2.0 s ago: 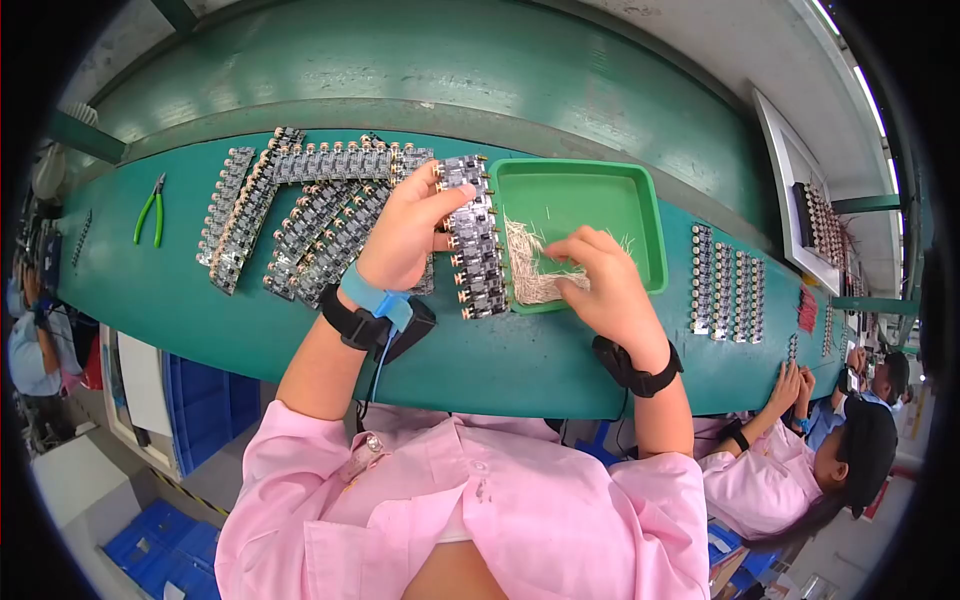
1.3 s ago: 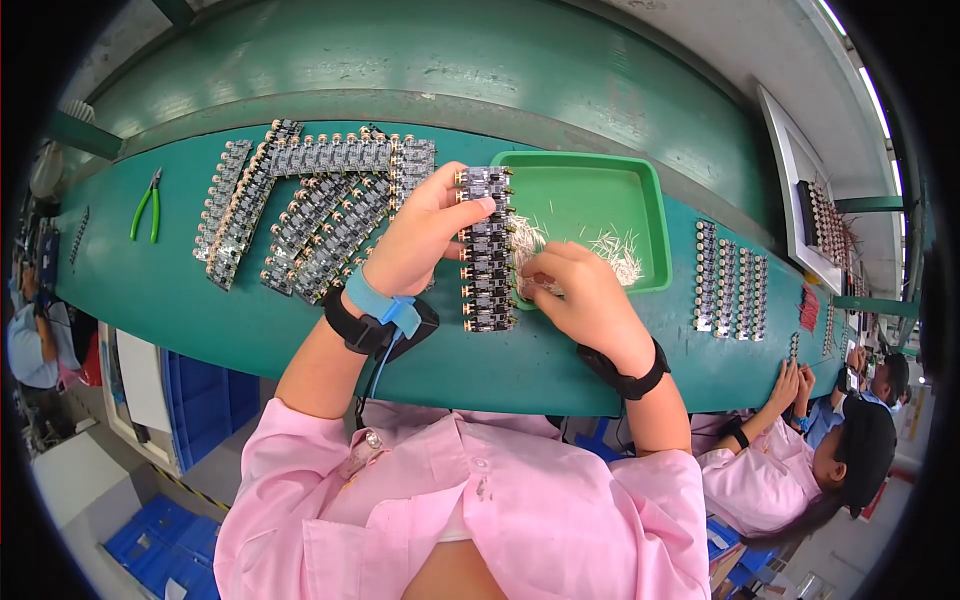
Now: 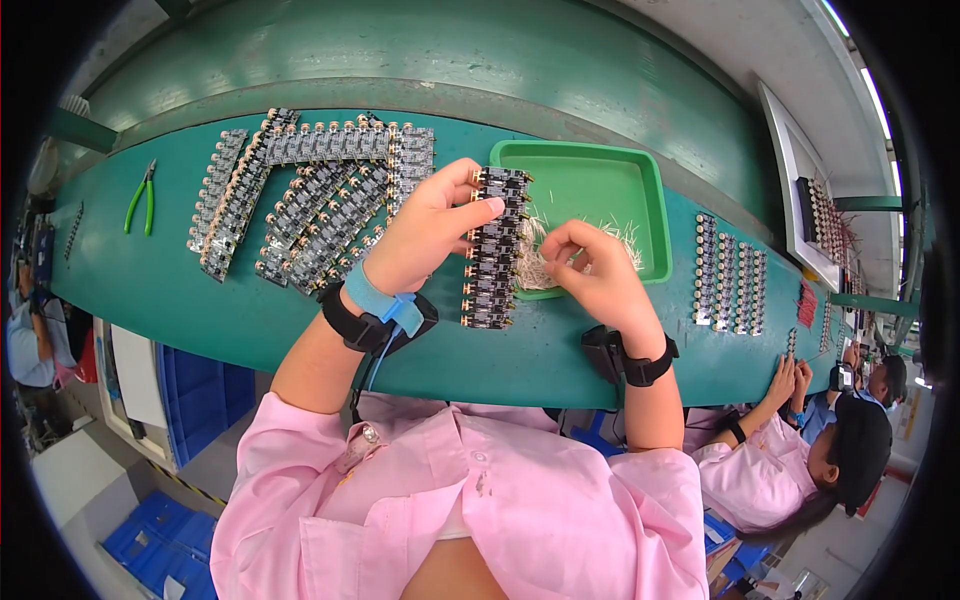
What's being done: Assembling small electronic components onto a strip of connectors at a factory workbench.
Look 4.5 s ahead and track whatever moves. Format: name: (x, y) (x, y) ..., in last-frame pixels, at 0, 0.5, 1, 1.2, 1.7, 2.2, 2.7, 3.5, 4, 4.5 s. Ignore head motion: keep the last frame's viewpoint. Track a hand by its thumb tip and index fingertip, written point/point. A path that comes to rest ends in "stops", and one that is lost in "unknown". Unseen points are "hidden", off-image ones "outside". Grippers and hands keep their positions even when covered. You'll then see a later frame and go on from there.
circuit board strip with connectors: (494, 249) (497, 251) (515, 275) (516, 276) (516, 277) (517, 277) (512, 285) (504, 254) (505, 259) (512, 270)
short white wire: (540, 255) (546, 249) (557, 213) (558, 212) (559, 217) (553, 214) (553, 217) hidden hidden hidden
left hand: (500, 202)/(501, 190) (503, 205)/(504, 192) (522, 232)/(520, 219) (525, 234)/(514, 226) (525, 235)/(514, 227) (523, 238)/(517, 230) (526, 248)/(523, 236) (503, 207)/(500, 198) (506, 211)/(502, 202) (521, 224)/(523, 209)
right hand: (553, 268)/(552, 255) (555, 252)/(562, 243) (571, 225)/(575, 207) (568, 224)/(571, 209) (569, 225)/(573, 215) (567, 222)/(570, 214) (569, 218)/(569, 210) (540, 264)/(541, 248) (564, 242)/(566, 239) (580, 233)/(584, 234)

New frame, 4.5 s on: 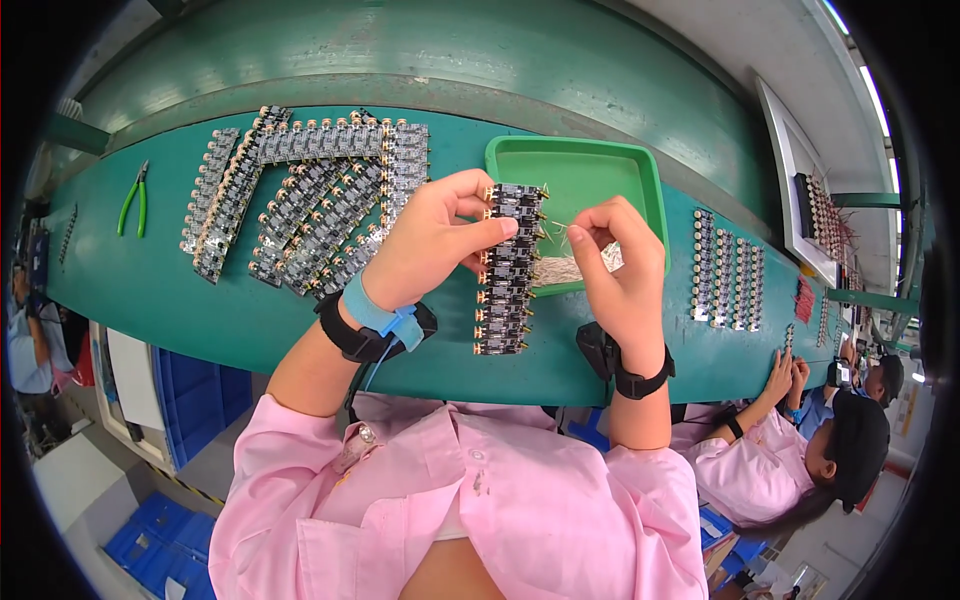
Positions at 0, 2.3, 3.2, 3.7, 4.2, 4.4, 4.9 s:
short white wire: (558, 225) hidden (550, 221) (576, 221) (554, 241) stops
left hand: (517, 222)/(519, 206) (520, 227)/(515, 219) (522, 231)/(512, 225) (521, 228)/(516, 220) (519, 224)/(520, 210) stops

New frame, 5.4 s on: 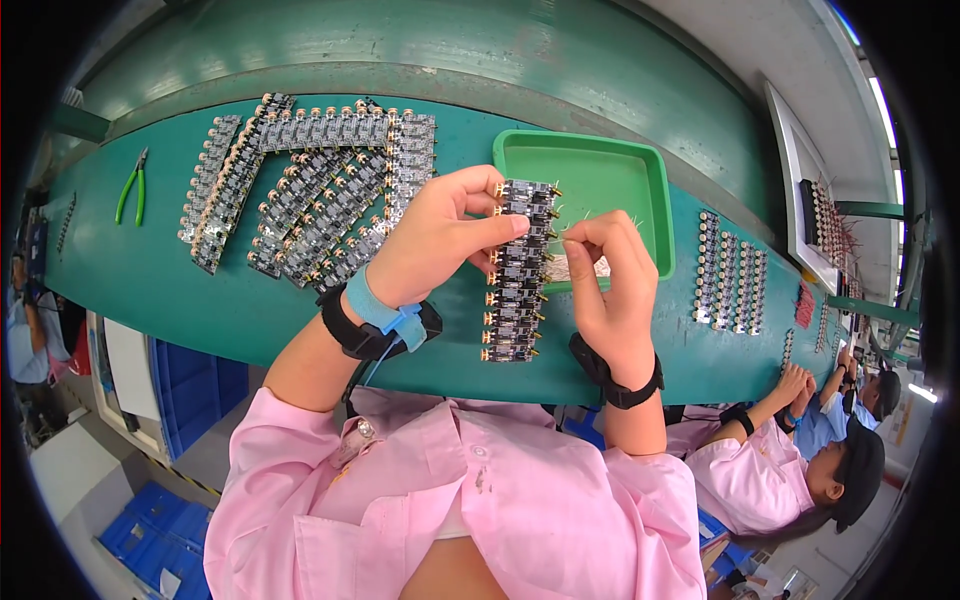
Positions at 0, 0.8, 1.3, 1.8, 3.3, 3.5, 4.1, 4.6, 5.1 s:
circuit board strip with connectors: (518, 270) (517, 270) (502, 245) (502, 245) (505, 272) stops
left hand: (527, 219)/(528, 207) (527, 228)/(523, 219) (507, 193)/(496, 190) (507, 195)/(497, 190) (514, 206)/(503, 198) (515, 206)/(503, 199) unknown
right hand: (573, 242)/(576, 240) (566, 239)/(572, 233) (550, 270)/(549, 253) (547, 264)/(546, 260) (551, 255)/(556, 251) unknown

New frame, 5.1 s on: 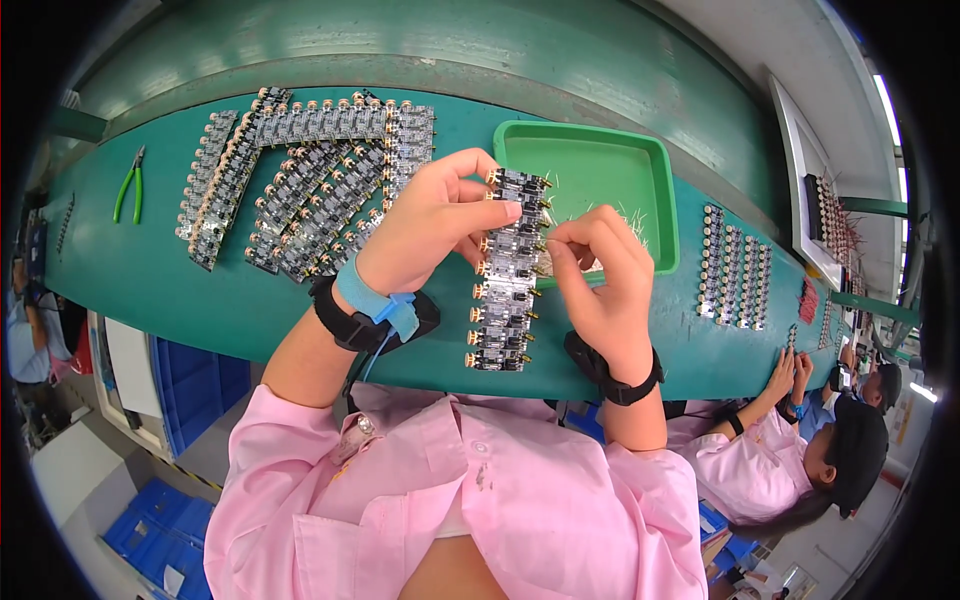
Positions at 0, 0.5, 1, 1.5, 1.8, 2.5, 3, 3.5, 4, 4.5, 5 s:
circuit board strip with connectors: (509, 270) (508, 266) (509, 273) (510, 273) (511, 270) (516, 270) (514, 269) (511, 261) (511, 255) (511, 247) (510, 245)
short white wire: hidden hidden hidden hidden hidden hidden hidden hidden hidden (556, 223) (559, 259)
left hand: (517, 207)/(508, 192) (518, 200)/(508, 191) (526, 209)/(513, 199) (523, 218)/(518, 200) (528, 210)/(513, 196) (527, 213)/(521, 196) (526, 214)/(519, 195) (520, 203)/(510, 186) (518, 197)/(509, 180) (515, 190)/(503, 174) (512, 185)/(500, 174)
right hand: (560, 246)/(561, 243) (569, 250)/(572, 237) (563, 240)/(563, 236) (562, 233)/(553, 231) (563, 230)/(551, 225) (560, 230)/(551, 220) (567, 229)/(555, 220) (566, 248)/(564, 232) (557, 254)/(557, 246) (573, 238)/(576, 234) (571, 254)/(573, 252)

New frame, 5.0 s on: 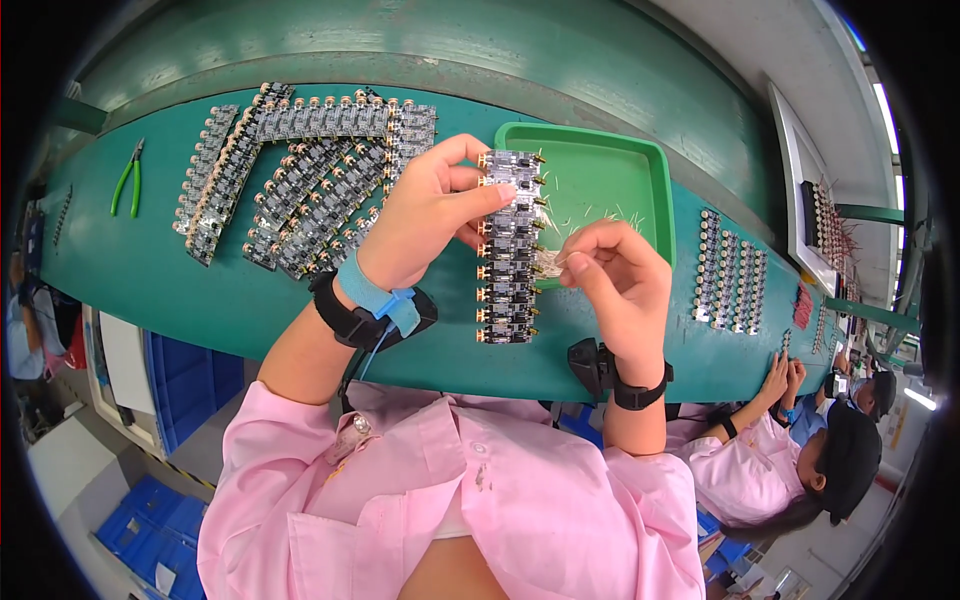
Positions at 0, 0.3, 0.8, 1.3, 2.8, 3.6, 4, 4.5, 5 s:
short white wire: hidden hidden hidden hidden (550, 246) (556, 251) (552, 259) (560, 248) (550, 272)
right hand: (570, 256)/(573, 253) (556, 258)/(558, 254) (558, 260)/(560, 255) (560, 256)/(564, 252) (571, 253)/(572, 246) (580, 258)/(582, 255) (575, 262)/(578, 258) (580, 255)/(586, 252) (568, 276)/(577, 272)

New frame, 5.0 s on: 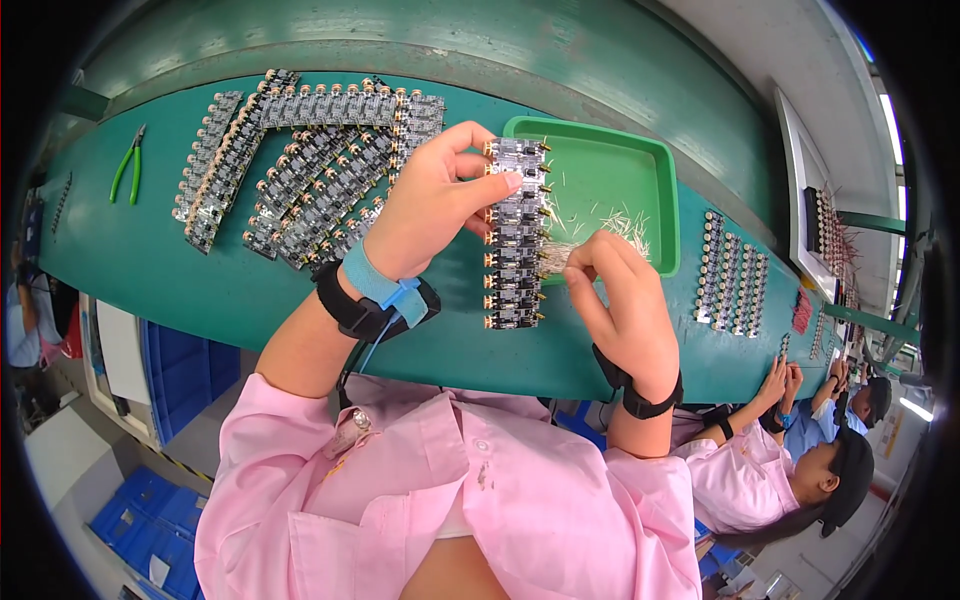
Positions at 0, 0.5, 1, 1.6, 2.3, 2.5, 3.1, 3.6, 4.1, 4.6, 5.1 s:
right hand: (576, 273)/(585, 269) (571, 273)/(579, 272) (572, 271)/(580, 273) (571, 275)/(579, 277) (568, 275)/(576, 278) (573, 277)/(578, 278) (568, 266)/(577, 269) (563, 260)/(569, 260) (565, 253)/(565, 242) (554, 251)/(556, 245) (573, 262)/(578, 259)

